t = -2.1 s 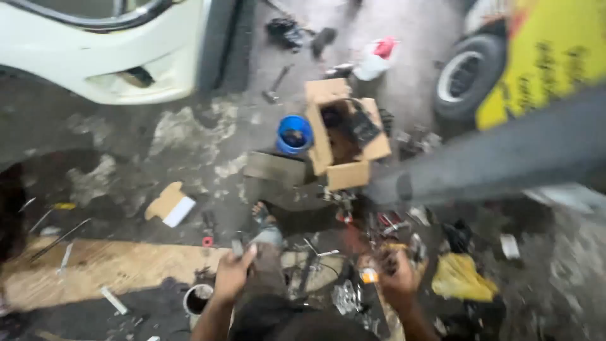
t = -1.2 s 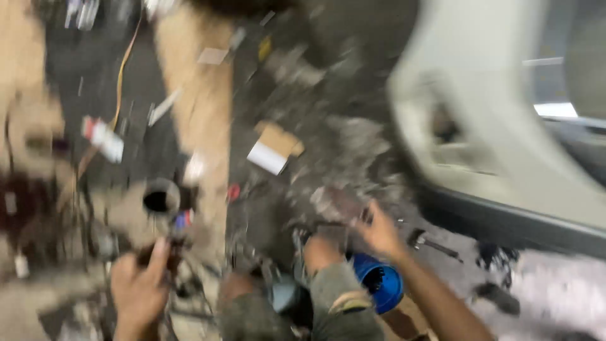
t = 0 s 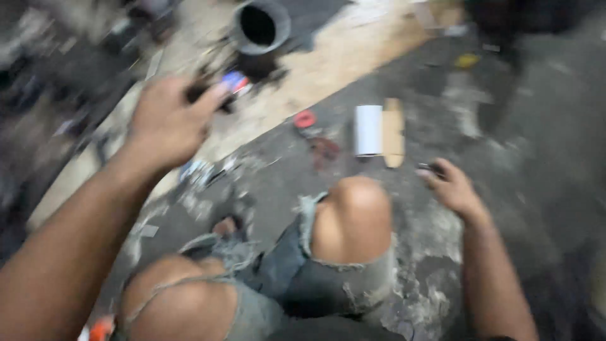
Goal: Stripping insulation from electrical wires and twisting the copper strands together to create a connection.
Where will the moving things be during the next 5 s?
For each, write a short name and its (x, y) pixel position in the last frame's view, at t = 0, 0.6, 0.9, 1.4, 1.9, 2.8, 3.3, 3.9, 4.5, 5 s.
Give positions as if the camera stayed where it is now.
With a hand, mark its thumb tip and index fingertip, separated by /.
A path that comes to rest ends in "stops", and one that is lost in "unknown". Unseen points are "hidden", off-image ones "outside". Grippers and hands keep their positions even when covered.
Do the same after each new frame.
small black brush holder with wire leads: (204, 93) (336, 211) (339, 233) (328, 264) (175, 274) outside (205, 292) (275, 266) (301, 254) (273, 258)
flat metal blade: hidden hidden hidden hidden hidden outside (214, 278) (165, 311) hidden hidden
small black strip with copper wire ends: (431, 169) (371, 215) (383, 240) (373, 259) (371, 267) (332, 253) hidden hidden hidden hidden
left hand: (224, 89)/(223, 103) (361, 220)/(361, 193) (372, 249)/(376, 228) (357, 275)/(359, 253) (191, 266)/(173, 276) outside (228, 288)/(223, 275) (168, 303)/(161, 289) (243, 253)/(240, 257) (240, 253)/(242, 263)
right hand: (430, 175)/(429, 172) (380, 226)/(368, 199) (390, 246)/(376, 214) (381, 272)/(377, 253) (389, 262)/(370, 257) (348, 263)/(335, 251) (303, 223)/(301, 197) (261, 263)/(266, 264) (285, 257)/(285, 251) (264, 257)/(273, 259)

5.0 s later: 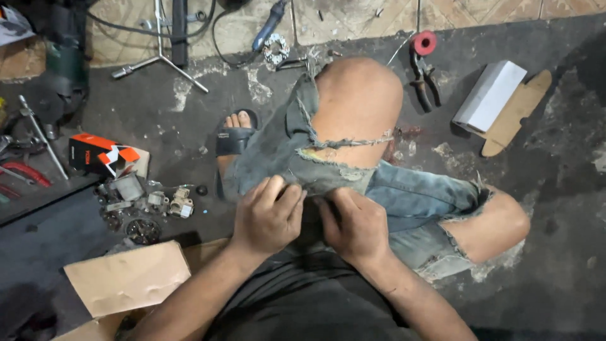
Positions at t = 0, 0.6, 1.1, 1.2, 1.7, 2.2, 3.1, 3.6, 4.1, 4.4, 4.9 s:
small black brush holder with wire leads: (329, 207) (460, 295) (335, 207) (341, 203) (436, 290) (455, 282) (385, 250) (347, 224) (330, 218) (354, 240) (428, 297)
flat metal blade: hidden hidden hidden hidden hidden hidden (327, 206) (273, 176) (309, 204) (315, 189) (310, 186)
left hand: (303, 187)/(298, 196) (287, 185)/(286, 189) (304, 202)/(300, 198) (309, 191)/(304, 194) (306, 179)/(303, 187) (304, 185)/(298, 191) (325, 223)/(335, 219) (266, 171)/(269, 168) (308, 205)/(303, 208) (310, 193)/(305, 199) (305, 192)/(301, 198)
right hand: (319, 199)/(329, 208) (448, 285)/(449, 280) (324, 203)/(331, 208) (330, 200)/(338, 209) (422, 277)/(432, 298) (466, 275)/(466, 288) (384, 232)/(374, 242) (334, 216)/(336, 224) (321, 209)/(331, 227) (347, 230)/(356, 240) (421, 281)/(422, 288)

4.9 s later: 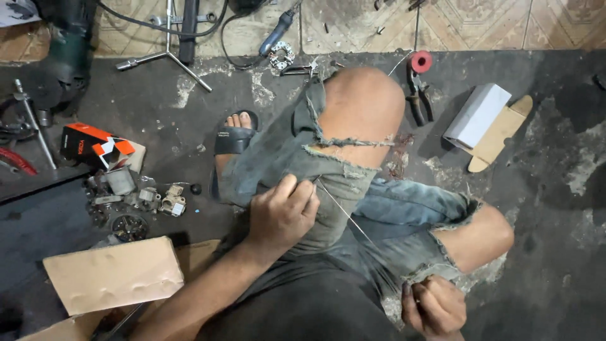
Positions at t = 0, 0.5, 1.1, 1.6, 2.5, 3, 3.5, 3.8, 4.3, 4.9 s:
small black brush holder with wire leads: (417, 298) (377, 257) (348, 241) (499, 327) (340, 205) (425, 294) (393, 276) (370, 263) (354, 239) (457, 336)
flat metal blade: (315, 183) (273, 202) (318, 202) (313, 192) (316, 196) (316, 177) (290, 184) (273, 187) (330, 210) (333, 179)
left hand: (309, 188)/(306, 193) (279, 206)/(276, 211) (309, 204)/(305, 207) (304, 194)/(295, 206) (319, 191)/(307, 196) (309, 178)/(301, 189) (302, 175)/(295, 180) (272, 192)/(271, 193) (324, 202)/(320, 201) (322, 185)/(318, 192)
right hand: (410, 283)/(411, 290) (380, 247)/(379, 259) (341, 217)/(346, 233) (516, 310)/(506, 316) (340, 213)/(336, 201) (427, 287)/(423, 277) unknown

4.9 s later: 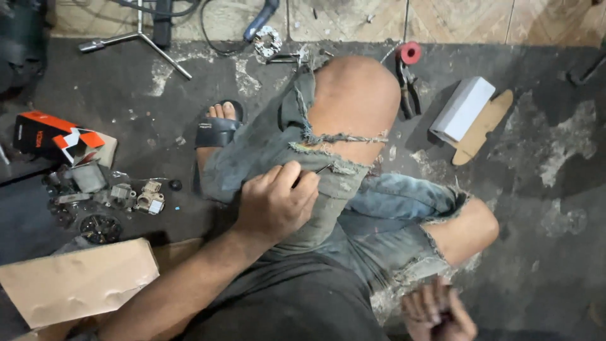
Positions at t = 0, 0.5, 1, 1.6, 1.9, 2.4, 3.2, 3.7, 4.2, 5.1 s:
small black brush holder with wire leads: (440, 320) (358, 221) (320, 216) (385, 285) (425, 307) (334, 238) (367, 263) hidden hidden hidden
flat metal blade: (321, 171) (256, 215) (303, 205) (298, 179) (283, 193) (255, 217) (312, 185) (286, 191) (261, 197) hidden
left hand: (309, 178)/(305, 185) (259, 215)/(252, 204) (301, 196)/(294, 195) (294, 185)/(289, 191) (288, 185)/(283, 188) (254, 214)/(253, 202) (304, 185)/(299, 185) (305, 188)/(293, 202) (261, 199)/(258, 193) (308, 200)/(302, 202)
right hand: (455, 292)/(443, 307) (348, 220)/(345, 212) (324, 215)/(325, 203) (384, 295)/(379, 283) (410, 312)/(416, 310) (350, 210)/(351, 241) (368, 232)/(365, 255) unknown

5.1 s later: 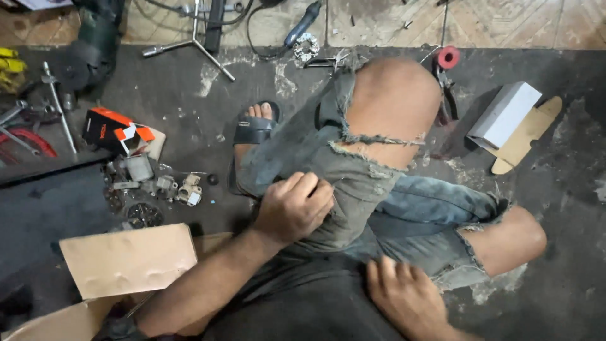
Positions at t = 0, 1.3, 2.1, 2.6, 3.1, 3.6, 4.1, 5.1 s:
small black brush holder with wire leads: hidden (346, 212) (389, 257) (346, 209) (459, 305) (346, 239) (410, 263) (346, 222)
flat metal blade: hidden (331, 199) (286, 161) (299, 164) (312, 167) (275, 193) (330, 180) hidden
left hand: (330, 189)/(323, 191) (321, 193)/(325, 185) (286, 161)/(284, 155) (316, 187)/(317, 179) (309, 167)/(305, 174) (272, 191)/(268, 183) (319, 184)/(321, 180) (324, 205)/(324, 197)
right hand: (385, 267)/(383, 259) (346, 213)/(359, 218) (386, 260)/(390, 265) (350, 212)/(355, 213) (450, 299)/(449, 290) (350, 227)/(359, 249) (412, 244)/(415, 265) (348, 223)/(351, 225)

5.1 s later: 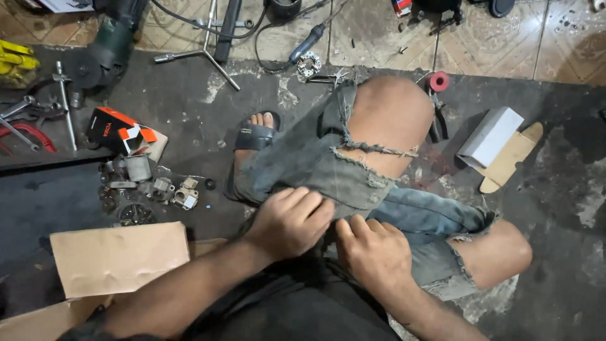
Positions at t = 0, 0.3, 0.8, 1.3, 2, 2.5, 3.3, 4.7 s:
small black brush holder with wire leads: (347, 229) (404, 246) (493, 272) (354, 160) (303, 124) (296, 133) (286, 140) (296, 146)
flat metal blade: hidden hidden (262, 128) (215, 100) hidden hidden hidden (243, 100)
left hand: (327, 211)/(329, 203) (330, 190)/(329, 188) (266, 130)/(264, 128) (221, 102)/(211, 98) (299, 120)/(301, 117) (285, 119)/(289, 116) (285, 132)/(291, 111) (303, 130)/(303, 125)
right hand: (348, 231)/(351, 232) (382, 263)/(383, 253) (496, 260)/(486, 270) (346, 149)/(350, 168) (301, 124)/(310, 140) (317, 112)/(287, 135) (290, 148)/(294, 146) (302, 145)/(305, 139)

